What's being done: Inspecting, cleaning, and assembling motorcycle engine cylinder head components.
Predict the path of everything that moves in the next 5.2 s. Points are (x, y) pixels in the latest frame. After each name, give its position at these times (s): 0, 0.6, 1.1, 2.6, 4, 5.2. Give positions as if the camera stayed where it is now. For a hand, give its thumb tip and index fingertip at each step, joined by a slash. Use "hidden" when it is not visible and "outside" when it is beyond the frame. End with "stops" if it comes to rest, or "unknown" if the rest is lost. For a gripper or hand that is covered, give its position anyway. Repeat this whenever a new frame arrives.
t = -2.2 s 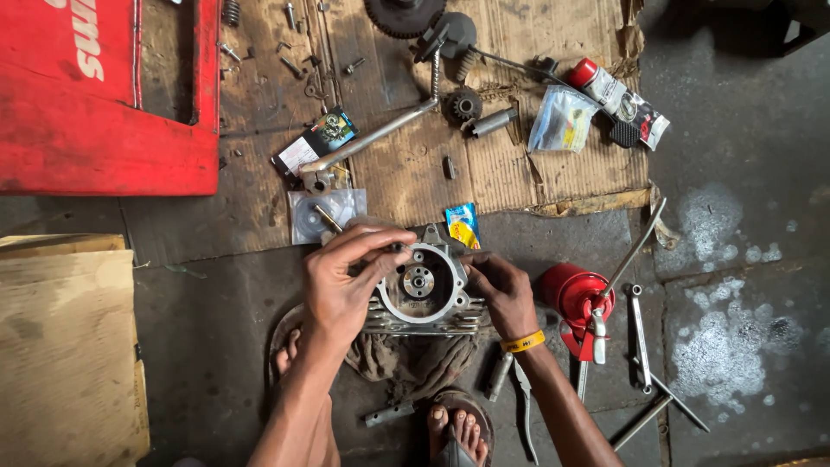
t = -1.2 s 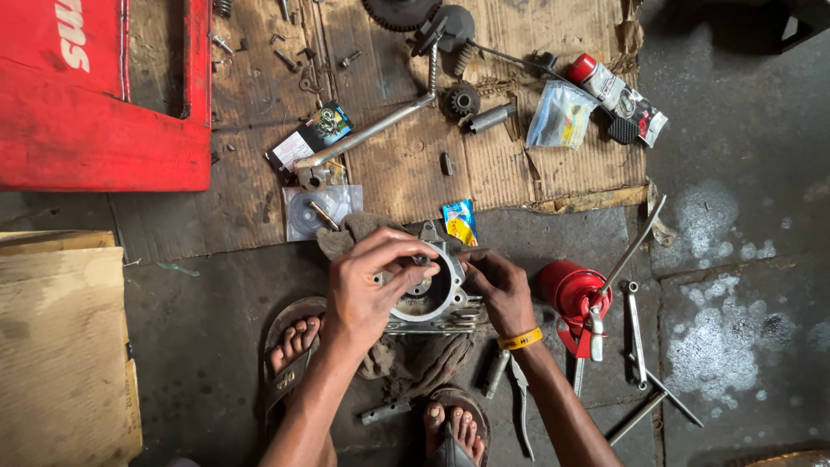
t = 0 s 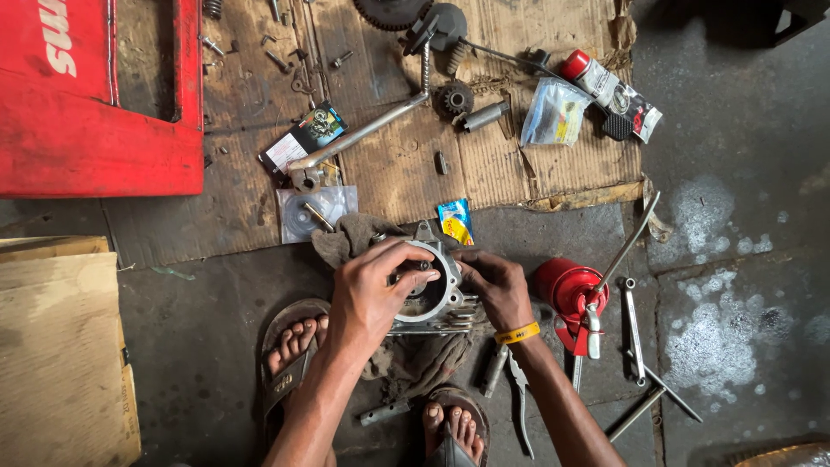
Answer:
finned metal cylinder head: (425, 291) (429, 290) (431, 289) (341, 320) (407, 302) outside
short steel rocker shaft: (423, 266) (432, 266) (431, 269) (288, 326) (345, 293) hidden
left hand: (434, 275)/(426, 257) (437, 274)/(432, 259) (438, 274)/(428, 264) (301, 323)/(295, 314) (356, 306)/(355, 281) outside
right hand: (460, 267)/(454, 258) (459, 265)/(452, 257) (457, 264)/(453, 259) (384, 334)/(382, 302) (428, 235)/(416, 224) outside/(584, 448)

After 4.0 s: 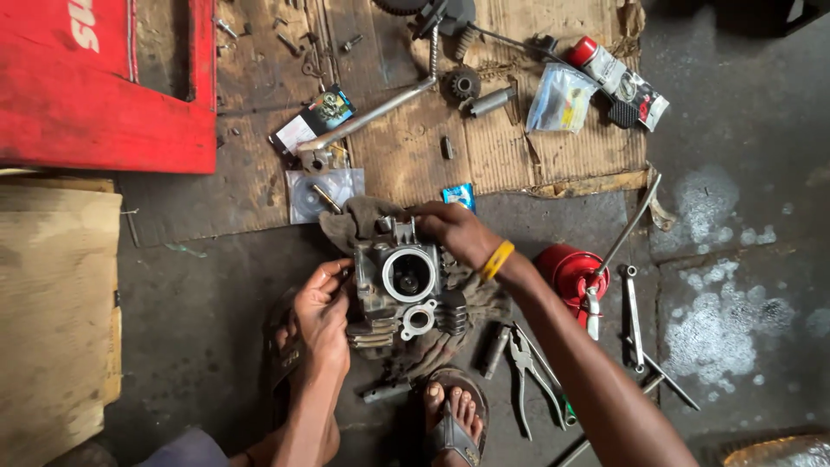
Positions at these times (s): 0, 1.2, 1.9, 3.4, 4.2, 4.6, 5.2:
finned metal cylinder head: (405, 283) outside hidden hidden hidden hidden hidden
left hand: (355, 287)/(354, 263) outside unknown
right hand: (426, 218)/(414, 208) (662, 446)/(566, 377) unknown

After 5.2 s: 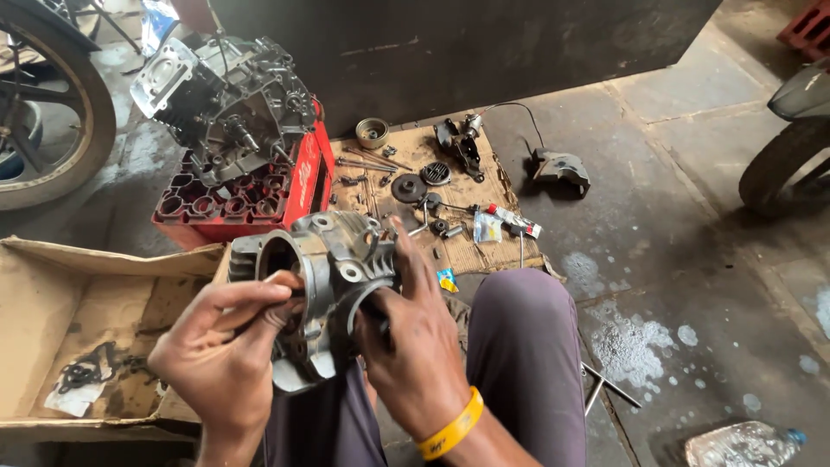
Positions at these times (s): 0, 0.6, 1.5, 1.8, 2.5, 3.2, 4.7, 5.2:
finned metal cylinder head: (324, 292) (345, 322) (331, 296) (327, 297) (384, 346) (370, 264) (381, 254) (376, 251)
dark metal rocker arm: hidden hidden hidden hidden hidden hidden (555, 284) (439, 259)
left hand: (284, 293)/(275, 282) (291, 331)/(290, 331) (277, 295)/(251, 279) (280, 296)/(257, 283) (425, 452)/(441, 419) (427, 394)/(427, 372) (323, 255)/(312, 239) (315, 257)/(314, 237)
right hand: (360, 322)/(358, 292) (379, 358)/(392, 334) (360, 285)/(348, 206) (374, 283)/(361, 204) (476, 347)/(419, 339) (498, 303)/(472, 261) (521, 280)/(532, 250) (428, 271)/(442, 241)

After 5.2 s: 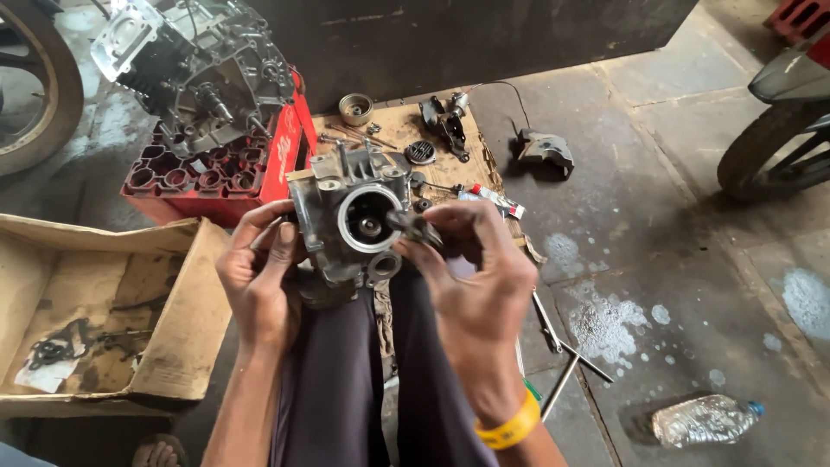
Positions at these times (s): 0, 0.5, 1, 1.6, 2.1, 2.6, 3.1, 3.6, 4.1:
dark metal rocker arm: (414, 228) (367, 212) (361, 208) (359, 216) (357, 213) (362, 210) (370, 211) (365, 205) (372, 204)
left hand: (290, 226)/(289, 207) (291, 227)/(293, 206) (275, 215)/(288, 204) (271, 219)/(285, 208) (274, 208)/(279, 204) (279, 205)/(284, 200) (281, 210)/(285, 205) (287, 210)/(289, 204) (293, 190)/(292, 187)
right hand: (403, 240)/(417, 209) (367, 225)/(379, 206) (360, 227)/(363, 213) (372, 231)/(380, 215) (364, 228)/(370, 211) (370, 229)/(376, 206) (379, 231)/(393, 216) (361, 220)/(378, 209) (384, 215)/(398, 207)

